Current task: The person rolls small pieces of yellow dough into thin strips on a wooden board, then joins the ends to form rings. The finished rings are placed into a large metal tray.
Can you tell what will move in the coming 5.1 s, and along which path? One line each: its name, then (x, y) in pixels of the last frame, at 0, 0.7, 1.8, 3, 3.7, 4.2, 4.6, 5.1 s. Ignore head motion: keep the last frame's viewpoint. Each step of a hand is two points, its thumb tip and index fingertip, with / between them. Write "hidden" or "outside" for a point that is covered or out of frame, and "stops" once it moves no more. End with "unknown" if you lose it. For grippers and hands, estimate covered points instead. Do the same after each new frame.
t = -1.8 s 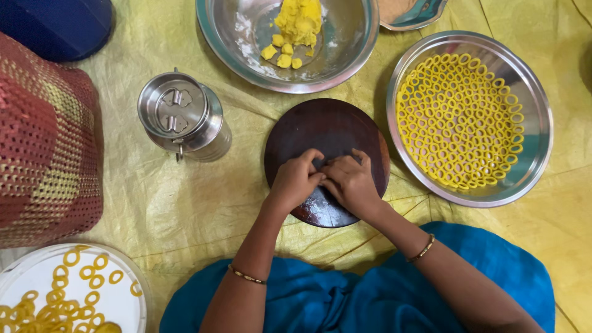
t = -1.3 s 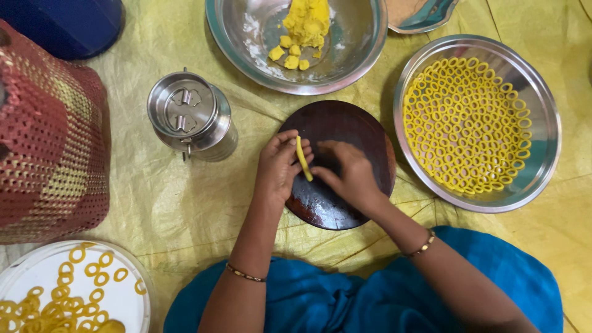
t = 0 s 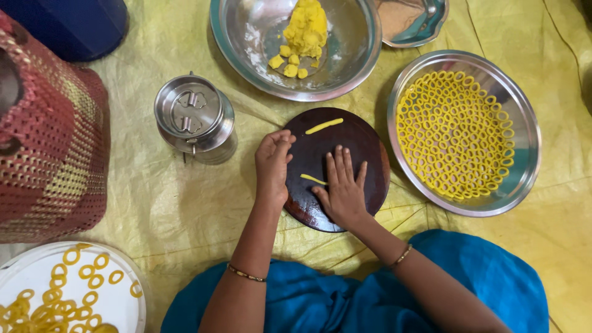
thin yellow dough strip: (316, 180) (321, 189) (341, 181) (335, 181) (333, 180) (331, 201) (329, 180) (330, 174)
left hand: (287, 137)/(289, 134) (291, 134)/(296, 132) stops
right hand: (313, 182)/(332, 150) (314, 216)/(320, 173) (296, 196)/(300, 162) (283, 185)/(290, 148) (283, 186)/(286, 150) (316, 263)/(313, 217) (300, 223)/(303, 180) (304, 209)/(311, 169)

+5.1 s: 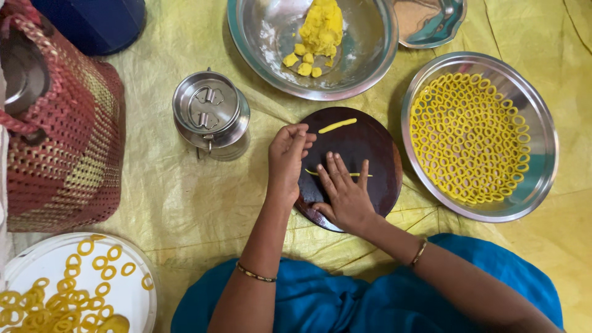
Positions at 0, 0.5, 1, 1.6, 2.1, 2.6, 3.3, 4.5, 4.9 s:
thin yellow dough strip: (339, 175) (338, 180) (337, 181) (341, 183) (342, 169) (344, 152) (344, 184) (343, 181) (342, 170)
right hand: (313, 209)/(320, 169) (319, 216)/(327, 177) (331, 228)/(340, 188) (342, 232)/(351, 192) (349, 215)/(357, 177) (348, 174)/(360, 140) (320, 235)/(323, 195) (308, 232)/(311, 192) (297, 215)/(298, 177)

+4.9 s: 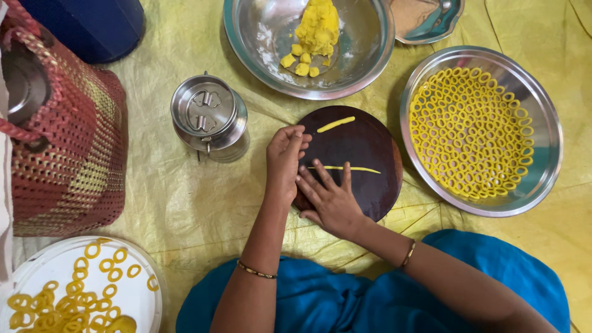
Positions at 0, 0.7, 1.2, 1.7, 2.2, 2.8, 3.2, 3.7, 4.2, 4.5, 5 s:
thin yellow dough strip: (343, 168) (344, 168) (346, 169) (345, 169) (347, 168) (346, 157) (345, 169) (345, 147) (342, 167) (342, 151) (341, 169)
right hand: (300, 214)/(300, 176) (308, 205)/(306, 167) (318, 199)/(321, 162) (314, 201)/(314, 163) (311, 199)/(315, 160) (346, 189)/(358, 154) (348, 223)/(355, 185) (341, 173)/(353, 138) (335, 209)/(342, 171) (335, 176)/(345, 141) (331, 212)/(336, 176)

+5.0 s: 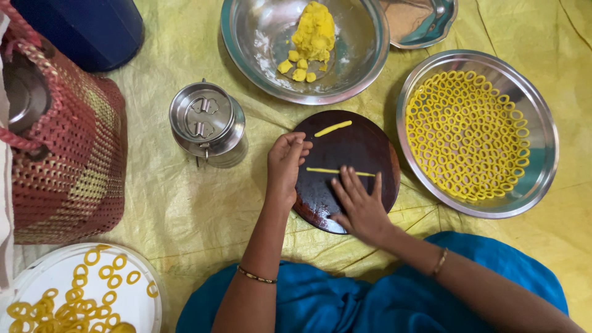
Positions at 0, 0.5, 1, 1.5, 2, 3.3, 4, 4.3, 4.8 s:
thin yellow dough strip: (339, 172) (342, 168) (337, 192) (350, 195) (352, 180) (357, 183) (337, 191) (337, 192) (333, 176)
left hand: (301, 139)/(305, 136) (301, 138)/(305, 136) (318, 153)/(314, 146) (347, 191)/(344, 181) (350, 187)/(349, 188) (354, 186)/(359, 184) (344, 183)/(346, 187) (342, 181)/(347, 184) (334, 170)/(340, 172)
right hand: (330, 216)/(335, 179) (325, 219)/(324, 180) (366, 205)/(378, 174) (360, 195)/(362, 189) (372, 180)/(368, 176) (360, 187)/(367, 191) (355, 187)/(345, 177) (354, 182)/(347, 166) (356, 183)/(354, 173)

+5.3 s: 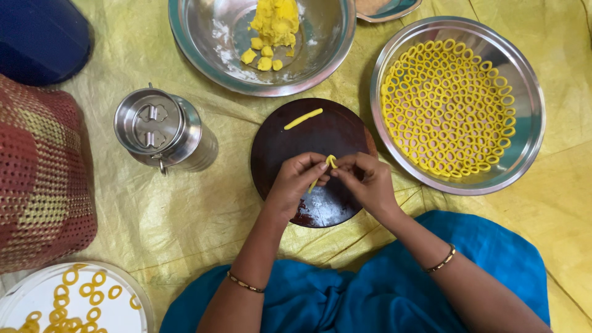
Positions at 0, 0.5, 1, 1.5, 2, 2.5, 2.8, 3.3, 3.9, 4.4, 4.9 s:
thin yellow dough strip: (322, 170) (330, 166) (329, 165) (315, 181) (314, 184) (310, 185) hidden hidden hidden hidden hidden
left hand: (325, 164)/(330, 164) (328, 163)/(332, 166) (326, 165)/(329, 168) (321, 168)/(328, 170) (323, 169)/(324, 174) (321, 167)/(323, 172) (318, 164)/(316, 160) (329, 172)/(330, 173) (321, 161)/(326, 169) (325, 166)/(330, 170) (318, 161)/(323, 161)
right hand: (337, 172)/(339, 165) (333, 174)/(338, 169) (332, 177)/(336, 170) (334, 159)/(323, 151) (332, 176)/(322, 168) (331, 176)/(329, 171) (335, 169)/(331, 156) (330, 176)/(328, 157) (336, 168)/(331, 146) (336, 170)/(330, 147) (339, 162)/(336, 138)

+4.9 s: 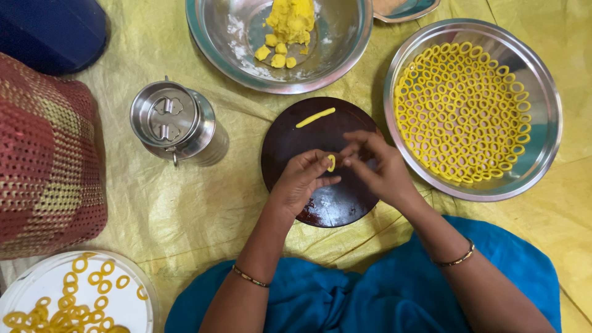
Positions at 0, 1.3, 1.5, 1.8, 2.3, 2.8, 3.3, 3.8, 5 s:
small yellow dough ring: (331, 163) (316, 169) (319, 153) (319, 150) (320, 151) (330, 155) (334, 157) (335, 160) hidden
left hand: (327, 160)/(332, 161) (316, 153)/(319, 160) (308, 147)/(319, 149) (318, 157)/(321, 148) (321, 158)/(324, 150) (329, 163)/(326, 157) (331, 164)/(331, 160) (332, 169)/(333, 160) (326, 165)/(323, 155)
right hand: (348, 163)/(347, 138) (344, 161)/(340, 149) (343, 161)/(340, 149) (342, 162)/(339, 148) (341, 162)/(337, 150) (340, 159)/(335, 150) (340, 157)/(335, 151) (342, 158)/(338, 153) (398, 98)/(401, 88)

